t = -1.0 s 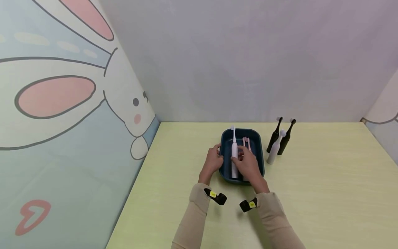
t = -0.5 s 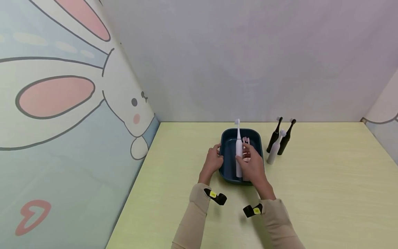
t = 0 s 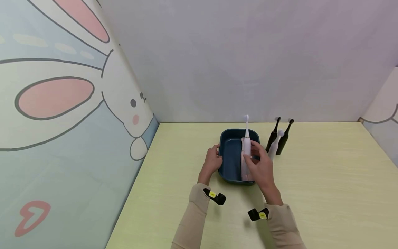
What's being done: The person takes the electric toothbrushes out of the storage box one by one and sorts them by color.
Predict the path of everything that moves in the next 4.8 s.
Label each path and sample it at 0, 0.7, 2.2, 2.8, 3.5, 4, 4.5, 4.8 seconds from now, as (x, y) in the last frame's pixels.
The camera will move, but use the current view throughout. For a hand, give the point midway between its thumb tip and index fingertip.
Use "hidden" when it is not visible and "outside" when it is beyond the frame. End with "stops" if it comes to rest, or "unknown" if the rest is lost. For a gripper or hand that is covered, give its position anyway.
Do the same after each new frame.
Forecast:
white electric toothbrush: (247, 145) (274, 147) (285, 149) stops
right hand: (249, 149) (277, 152) (290, 153) (289, 154) (291, 156) (256, 161) (245, 160) (244, 160)

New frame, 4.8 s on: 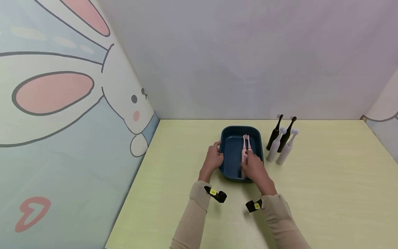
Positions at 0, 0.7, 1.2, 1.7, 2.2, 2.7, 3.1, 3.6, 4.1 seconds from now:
pink electric toothbrush: (244, 156) (239, 155) (237, 155) (235, 153) (237, 148) (244, 145) (252, 143) (265, 143) (279, 150)
right hand: (245, 158) (241, 157) (238, 157) (237, 155) (239, 150) (246, 147) (254, 148) (268, 149) (281, 153)

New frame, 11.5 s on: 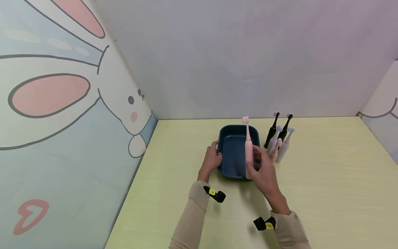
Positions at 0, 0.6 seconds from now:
pink electric toothbrush: (249, 149) (261, 156)
right hand: (252, 154) (264, 163)

